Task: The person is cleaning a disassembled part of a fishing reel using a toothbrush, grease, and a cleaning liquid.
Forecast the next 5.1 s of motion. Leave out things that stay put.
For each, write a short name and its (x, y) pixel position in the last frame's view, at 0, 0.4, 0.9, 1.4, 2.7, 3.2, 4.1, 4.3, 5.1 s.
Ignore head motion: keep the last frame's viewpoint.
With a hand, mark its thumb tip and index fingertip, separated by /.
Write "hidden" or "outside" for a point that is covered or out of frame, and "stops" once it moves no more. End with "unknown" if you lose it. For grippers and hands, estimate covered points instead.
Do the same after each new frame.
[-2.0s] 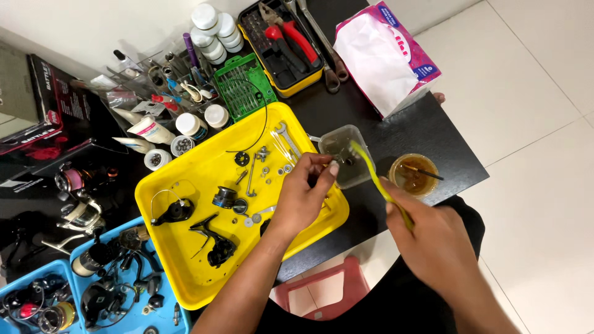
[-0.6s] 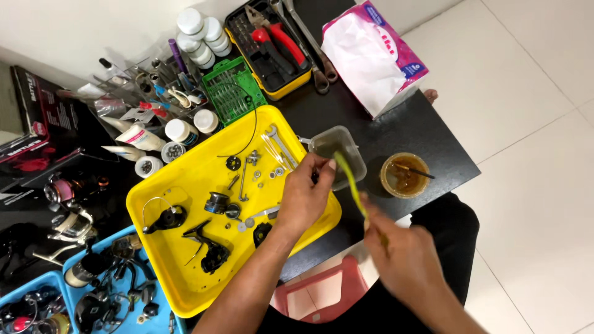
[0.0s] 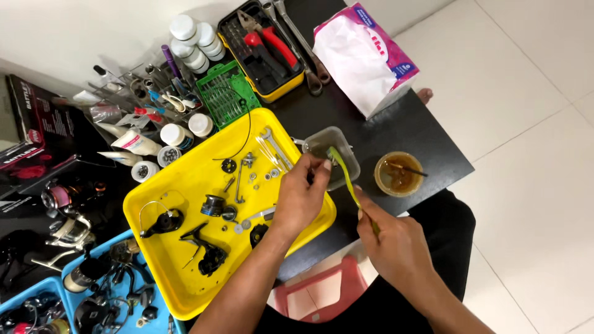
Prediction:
yellow-green toothbrush: (353, 191) (349, 193) (350, 191) (347, 194) (364, 197) (365, 198) (327, 164) (329, 162) (356, 142)
black and silver reel handle: (317, 168) (314, 169) (315, 172) (313, 172) (314, 197) (311, 194) (321, 188) (318, 183) (325, 148)
left hand: (327, 164)/(326, 171) (325, 164)/(324, 169) (326, 166)/(324, 170) (322, 163)/(322, 168) (309, 201)/(324, 181) (319, 196)/(320, 188) (313, 195)/(318, 186) (313, 186)/(317, 181) (327, 139)/(311, 123)
right hand: (363, 218)/(354, 189) (360, 223)/(352, 190) (361, 220)/(354, 189) (361, 228)/(352, 194) (381, 221)/(369, 197) (382, 220)/(369, 200) (324, 188)/(331, 175) (330, 182)/(330, 174) (333, 168)/(340, 165)

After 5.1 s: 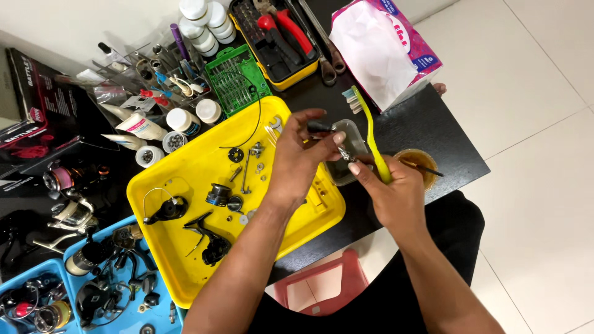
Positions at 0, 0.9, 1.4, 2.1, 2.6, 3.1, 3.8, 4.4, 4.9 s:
yellow-green toothbrush: (371, 139) (351, 164) (368, 184) (363, 187) (365, 182) (363, 186) (365, 182) (363, 186) (364, 189)
black and silver reel handle: (338, 144) (324, 150) (334, 145) (334, 141) (337, 143) (336, 143) (339, 147) (336, 145) (334, 144)
left hand: (342, 134)/(325, 116) (325, 140)/(326, 138) (336, 137)/(334, 138) (338, 131)/(334, 136) (339, 133)/(336, 136) (339, 133)/(335, 138) (344, 136)/(342, 144) (337, 134)/(334, 144) (335, 133)/(333, 142)
right hand: (345, 164)/(353, 161) (359, 181)/(365, 177) (383, 210)/(373, 183) (375, 208)/(366, 183) (379, 208)/(372, 183) (379, 214)/(371, 187) (380, 209)/(372, 184) (380, 216)/(370, 189) (379, 219)/(371, 188)

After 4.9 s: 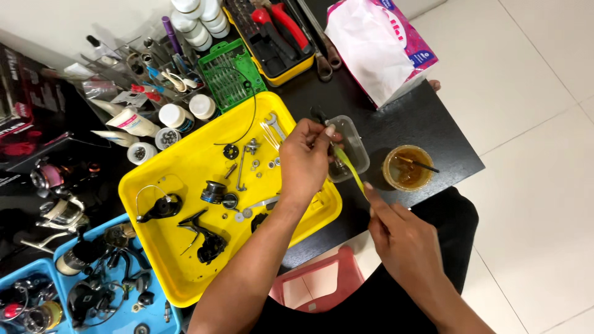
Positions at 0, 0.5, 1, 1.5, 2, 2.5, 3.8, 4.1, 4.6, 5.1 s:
yellow-green toothbrush: (360, 185) (380, 180) (356, 166) (358, 181) (358, 185) (360, 184) (366, 184) (370, 184) (364, 186) (361, 185)
right hand: (375, 215)/(367, 184) (396, 207)/(383, 187) (367, 189)/(358, 170) (373, 211)/(366, 184) (375, 215)/(365, 188) (374, 213)/(367, 187) (384, 213)/(372, 185) (386, 215)/(377, 189) (378, 215)/(370, 189) (374, 215)/(368, 189)

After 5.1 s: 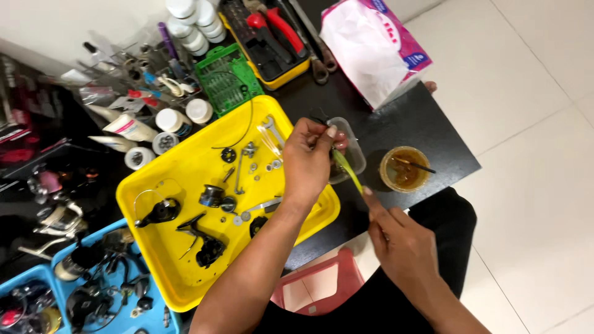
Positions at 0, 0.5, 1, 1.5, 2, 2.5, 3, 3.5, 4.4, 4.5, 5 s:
yellow-green toothbrush: (359, 187) (381, 178) (357, 165) (360, 188) (361, 185) (359, 183) (358, 184) (357, 183) (356, 184) (356, 180) (372, 183)
black and silver reel handle: (331, 143) (321, 150) (320, 141) (328, 145) (327, 141) (327, 146) (330, 146) (327, 144) (327, 142) (328, 141) (318, 143)
left hand: (331, 129)/(327, 137) (322, 136)/(315, 140) (322, 133)/(321, 129) (328, 132)/(326, 139) (326, 130)/(324, 136) (327, 131)/(324, 139) (332, 129)/(327, 139) (329, 129)/(324, 141) (327, 126)/(324, 137) (329, 126)/(325, 139) (319, 123)/(317, 133)
right hand: (373, 216)/(366, 191) (399, 206)/(384, 180) (374, 193)/(364, 174) (373, 215)/(367, 189) (377, 213)/(370, 188) (373, 212)/(366, 186) (373, 212)/(365, 185) (373, 211)/(363, 184) (371, 210)/(361, 184) (374, 207)/(362, 181) (390, 214)/(379, 205)

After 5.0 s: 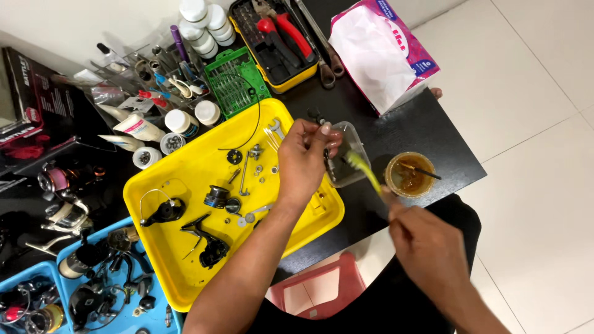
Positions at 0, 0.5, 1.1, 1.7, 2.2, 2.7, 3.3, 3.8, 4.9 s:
yellow-green toothbrush: (378, 187) (353, 170) (369, 189) (365, 186) (366, 187) (375, 190) (366, 189) (362, 190) (364, 182)
black and silver reel handle: (325, 147) (327, 148) (337, 146) (340, 149) (341, 147) (333, 148) (333, 147) (334, 146) (338, 148)
left hand: (326, 126)/(324, 137) (329, 132)/(327, 132) (340, 135)/(332, 141) (342, 135)/(333, 141) (343, 135)/(335, 144) (334, 133)/(326, 143) (333, 132)/(325, 143) (336, 133)/(327, 142) (338, 135)/(331, 146)
right hand: (395, 219)/(384, 210) (362, 189)/(354, 174) (385, 219)/(374, 191) (377, 214)/(370, 187) (382, 216)/(373, 188) (394, 219)/(381, 191) (382, 217)/(372, 190) (379, 219)/(370, 191) (381, 211)/(370, 184)

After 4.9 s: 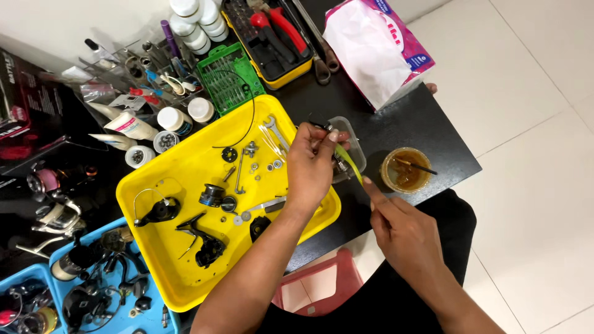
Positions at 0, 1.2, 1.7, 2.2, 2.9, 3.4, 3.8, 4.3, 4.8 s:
yellow-green toothbrush: (360, 179) (358, 178) (379, 177) (350, 173) (363, 186) (361, 188) (363, 186) (377, 183) (376, 186)
black and silver reel handle: (334, 145) (333, 142) (318, 147) (324, 148) (337, 144) (332, 142) (329, 137) (326, 137) (321, 138)
left hand: (334, 131)/(326, 143) (334, 129)/(325, 141) (318, 129)/(312, 137) (323, 134)/(316, 133) (338, 130)/(329, 141) (332, 129)/(325, 138) (330, 133)/(325, 134) (328, 133)/(322, 137) (317, 129)/(312, 132)
right hand: (377, 208)/(366, 180) (378, 205)/(362, 177) (401, 205)/(384, 176) (360, 190)/(350, 176) (377, 214)/(368, 185) (380, 216)/(366, 191) (380, 215)/(369, 199) (395, 210)/(383, 184) (389, 210)/(385, 185)

